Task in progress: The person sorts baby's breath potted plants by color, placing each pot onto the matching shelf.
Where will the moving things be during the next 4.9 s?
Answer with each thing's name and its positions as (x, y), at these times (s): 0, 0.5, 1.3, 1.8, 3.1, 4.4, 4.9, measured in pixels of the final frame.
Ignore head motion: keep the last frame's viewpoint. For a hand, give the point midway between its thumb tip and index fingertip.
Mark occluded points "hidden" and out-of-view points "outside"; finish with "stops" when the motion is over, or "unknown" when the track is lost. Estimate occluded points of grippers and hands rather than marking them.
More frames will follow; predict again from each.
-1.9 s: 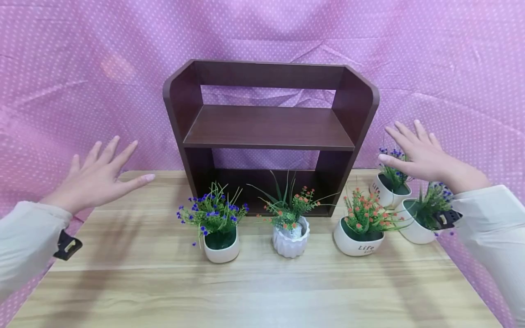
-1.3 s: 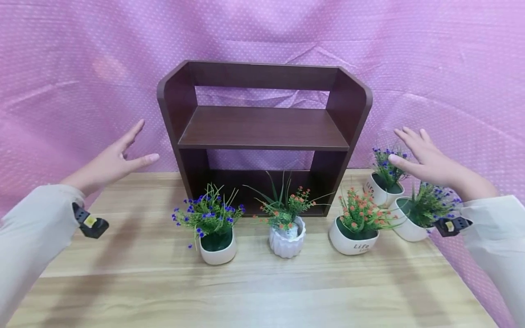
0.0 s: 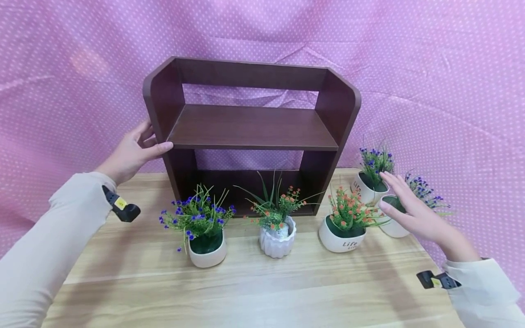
right hand: (377, 188) (379, 198) (394, 218) (373, 236) (344, 231) (344, 233) (348, 224)

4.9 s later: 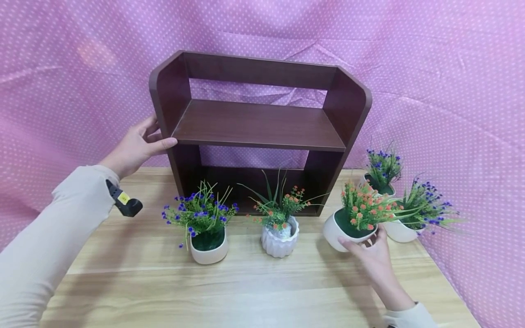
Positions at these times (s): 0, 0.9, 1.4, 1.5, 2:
orange flower plant in smooth white pot: (354, 221) (365, 194) (351, 170) (344, 164) (305, 133)
right hand: (354, 227) (364, 198) (347, 177) (341, 171) (304, 143)

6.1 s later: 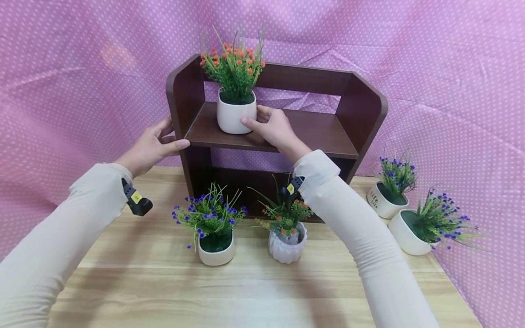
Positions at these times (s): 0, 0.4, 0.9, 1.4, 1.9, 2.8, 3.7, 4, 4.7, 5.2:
right hand: (244, 112) (256, 112) (282, 124) (320, 151) (336, 195) (312, 240) (293, 240) stops

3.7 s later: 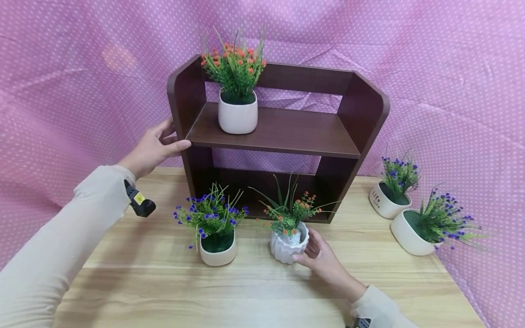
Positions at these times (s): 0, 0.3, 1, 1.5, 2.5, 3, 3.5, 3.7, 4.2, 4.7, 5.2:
orange flower plant in ribbed white pot: (289, 229) (289, 229) (289, 229) (288, 230) (290, 232) (294, 228) (301, 214) (302, 209) (308, 181) (310, 146) (318, 105)
right hand: (294, 240) (292, 240) (291, 240) (291, 241) (291, 242) (294, 240) (303, 228) (303, 223) (307, 197) (310, 161) (315, 123)

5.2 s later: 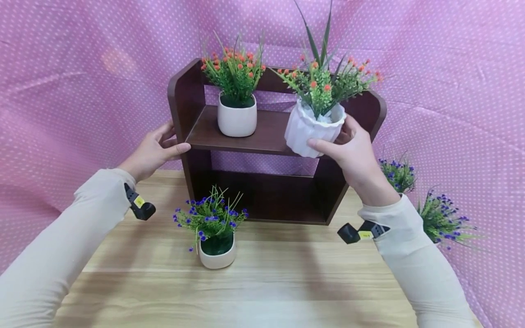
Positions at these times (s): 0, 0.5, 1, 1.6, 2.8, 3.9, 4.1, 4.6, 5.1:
orange flower plant in ribbed white pot: (317, 108) (321, 94) (318, 99) (316, 103) stops
right hand: (314, 126) (316, 108) (313, 112) (312, 117) (326, 112) (314, 132) (304, 151) (275, 197) (247, 229)

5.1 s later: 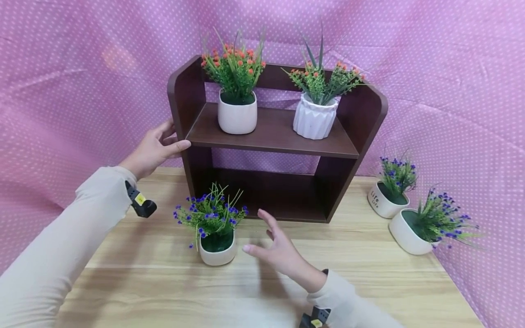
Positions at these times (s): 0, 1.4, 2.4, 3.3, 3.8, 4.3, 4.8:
purple flower plant in white pot: (216, 231) (216, 231) (221, 228) (221, 228) (222, 228) (229, 220) (236, 204)
right hand: (247, 226) (226, 235) (232, 232) (224, 236) (225, 236) (233, 227) (238, 213)

